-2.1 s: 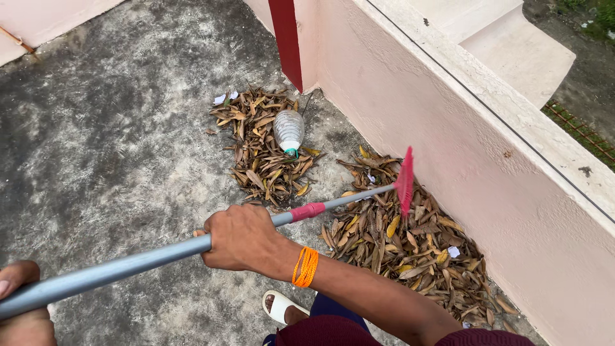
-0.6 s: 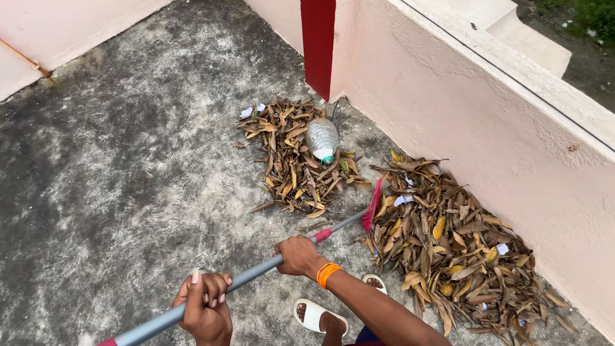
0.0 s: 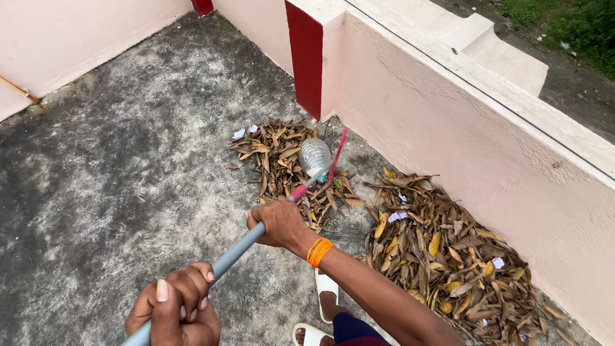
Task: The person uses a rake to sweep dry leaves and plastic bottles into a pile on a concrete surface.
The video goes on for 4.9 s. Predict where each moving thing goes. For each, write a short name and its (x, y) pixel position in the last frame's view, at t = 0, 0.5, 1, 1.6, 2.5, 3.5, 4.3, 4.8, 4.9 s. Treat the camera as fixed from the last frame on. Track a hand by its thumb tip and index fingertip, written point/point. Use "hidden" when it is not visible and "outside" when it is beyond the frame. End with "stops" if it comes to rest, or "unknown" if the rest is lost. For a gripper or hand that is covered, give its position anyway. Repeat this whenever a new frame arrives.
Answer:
grey-handled pink rake: (267, 223) (262, 183) (270, 182) (284, 162) (299, 149) (296, 180) (292, 205) (310, 205) (315, 202)
clear plastic bottle with green cap: (315, 159) (315, 159) (346, 135) (354, 136) (370, 137) (407, 164) (437, 180) (468, 195) (471, 196)
left hand: (160, 284)/(177, 315) (221, 198)/(229, 218) (200, 194)/(212, 213) (230, 162)/(239, 181) (248, 140)/(256, 160) (224, 163)/(229, 181) (196, 191)/(202, 207) (219, 190)/(225, 206) (224, 186)/(229, 201)
right hand: (250, 219)/(264, 227) (249, 198)/(257, 195) (257, 194)/(266, 194) (276, 179)/(281, 173) (289, 167)/(296, 160) (293, 178)/(297, 182) (290, 203)/(292, 205) (309, 207)/(312, 207) (313, 204)/(317, 206)

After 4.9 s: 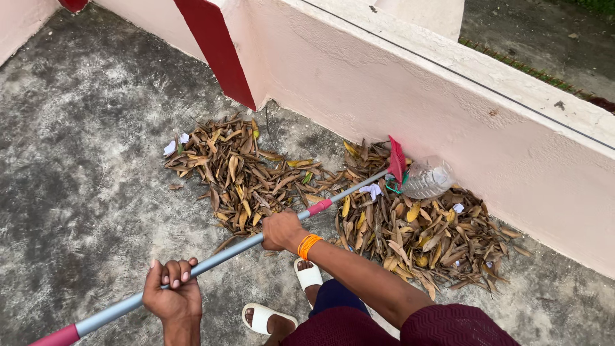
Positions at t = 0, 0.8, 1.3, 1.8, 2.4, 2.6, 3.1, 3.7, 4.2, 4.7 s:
grey-handled pink rake: (269, 234) (283, 223) (280, 222) (204, 224) (242, 232) (222, 237) (235, 229) (242, 241) (251, 215) (256, 232)
clear plastic bottle with green cap: (427, 180) (453, 181) (460, 202) (449, 213) stops
left hand: (151, 263)/(163, 280) (155, 245)/(165, 262) (146, 239)/(157, 260) outside/(29, 341) (119, 267)/(130, 292) (35, 302)/(57, 334) (184, 270)/(193, 297) (118, 290)/(134, 311) (187, 254)/(201, 276) (100, 283)/(126, 305)
right hand: (269, 231)/(275, 230) (279, 225)/(286, 226) (273, 221)/(279, 221) (183, 229)/(201, 235) (235, 237)/(240, 232) (210, 247)/(215, 244) (223, 239)/(232, 238) (232, 245)/(242, 245) (242, 219)/(250, 219) (243, 235)/(252, 236)

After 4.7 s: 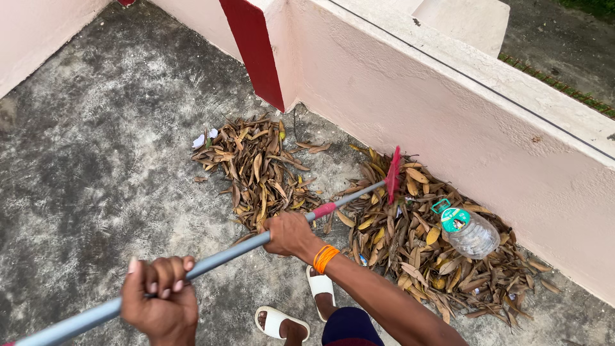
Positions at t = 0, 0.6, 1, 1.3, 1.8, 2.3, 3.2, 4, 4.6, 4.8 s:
grey-handled pink rake: (279, 232) (259, 254) (234, 267) (237, 262) (286, 269) (299, 234) (296, 240) (295, 244) (283, 255) (294, 263)
small pile of dry leaves: (258, 168) (244, 186) (239, 195) (242, 191) (259, 193) (263, 185) (259, 180) (258, 174) (255, 176) (258, 180)
left hand: (130, 266)/(152, 291) (203, 287)/(212, 314) (141, 336)/outside (165, 334)/outside (179, 327)/outside (266, 243)/(275, 270) (233, 249)/(252, 277) (235, 261)/(251, 287) (282, 291)/(285, 323) (229, 286)/(248, 313)
right hand: (264, 233)/(273, 235) (244, 252)/(260, 252) (225, 258)/(238, 260) (226, 254)/(242, 255) (271, 265)/(281, 266) (286, 236)/(291, 230) (282, 238)/(286, 235) (281, 245)/(285, 239) (261, 256)/(267, 249) (276, 262)/(278, 254)

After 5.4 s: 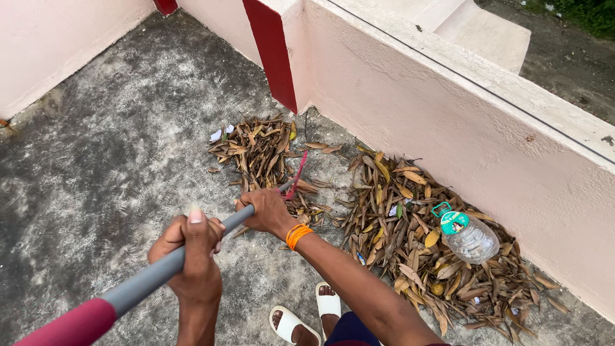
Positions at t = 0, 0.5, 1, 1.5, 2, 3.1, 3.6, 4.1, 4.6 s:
grey-handled pink rake: (258, 206) (276, 224) (257, 212) (254, 227) (173, 261) (152, 337) (206, 318) (238, 296) (237, 303)
small pile of dry leaves: (259, 154) (262, 161) (254, 156) (257, 168) (257, 168) (257, 168) (262, 172) (261, 173) (268, 171)
left hand: (194, 214)/(207, 247) (183, 224)/(198, 247) (233, 220)/(235, 251) (130, 253)/(150, 281) (134, 283)/(148, 311) outside outside outside outside
right hand: (241, 215)/(249, 215) (267, 232)/(270, 228) (239, 216)/(252, 217) (243, 232)/(247, 231) (169, 273)/(180, 263) (143, 328)/(162, 325) (193, 318)/(207, 320) (227, 302)/(236, 297) (217, 296)/(235, 304)

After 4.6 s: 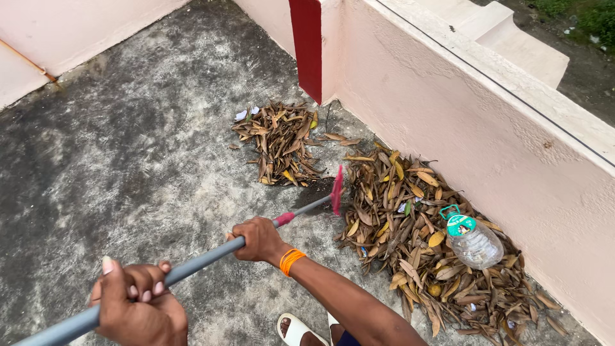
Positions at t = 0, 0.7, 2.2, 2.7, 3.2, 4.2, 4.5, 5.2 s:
grey-handled pink rake: (250, 237) (292, 256) (292, 241) (281, 223) (299, 226) (264, 158) (275, 124) (307, 142)
small pile of dry leaves: (282, 142) (282, 142) (282, 142) (282, 142) (282, 142) (282, 142) (274, 78) (294, 85)
left hand: (104, 268)/(129, 294) (189, 273)/(203, 295) (183, 247)/(197, 268) (242, 219)/(254, 247) (198, 230)/(217, 256) (157, 130)/(168, 157) (217, 90)/(221, 120) (224, 107)/(229, 125)
right hand: (230, 236)/(245, 247) (284, 260)/(286, 258) (283, 250)/(286, 250) (257, 233)/(274, 233) (289, 235)/(293, 235) (257, 172)/(263, 171) (258, 133)/(272, 140) (301, 154)/(304, 153)

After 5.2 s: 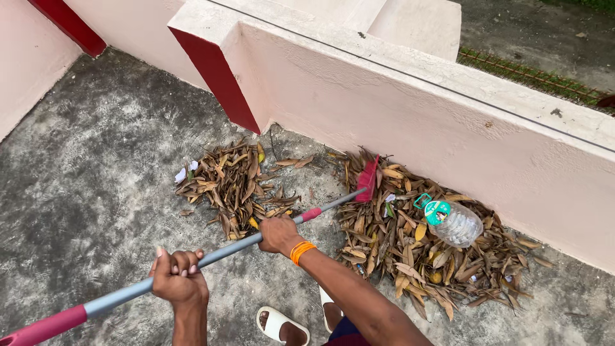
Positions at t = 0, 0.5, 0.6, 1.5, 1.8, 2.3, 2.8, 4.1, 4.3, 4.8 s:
grey-handled pink rake: (268, 234) (252, 235) (244, 234) (234, 184) (260, 200) (243, 186) (279, 205) (218, 199) (241, 194) (251, 214)
small pile of dry leaves: (232, 185) (228, 178) (228, 178) (225, 164) (230, 159) (236, 160) (227, 166) (242, 161) (232, 169) (237, 173)
left hand: (157, 254)/(171, 274) (81, 252)/(108, 284) (50, 248)/(87, 287) (207, 199)/(215, 220) (158, 204)/(172, 226) (135, 196)/(157, 231) (188, 202)/(202, 225) unknown
right hand: (266, 238)/(268, 235) (246, 245)/(251, 245) (231, 240)/(240, 240) (221, 197)/(232, 194) (252, 214)/(260, 210) (222, 192)/(238, 202) (272, 214)/(274, 212) (193, 199)/(212, 210) (223, 204)/(236, 204) (227, 216)/(248, 226)

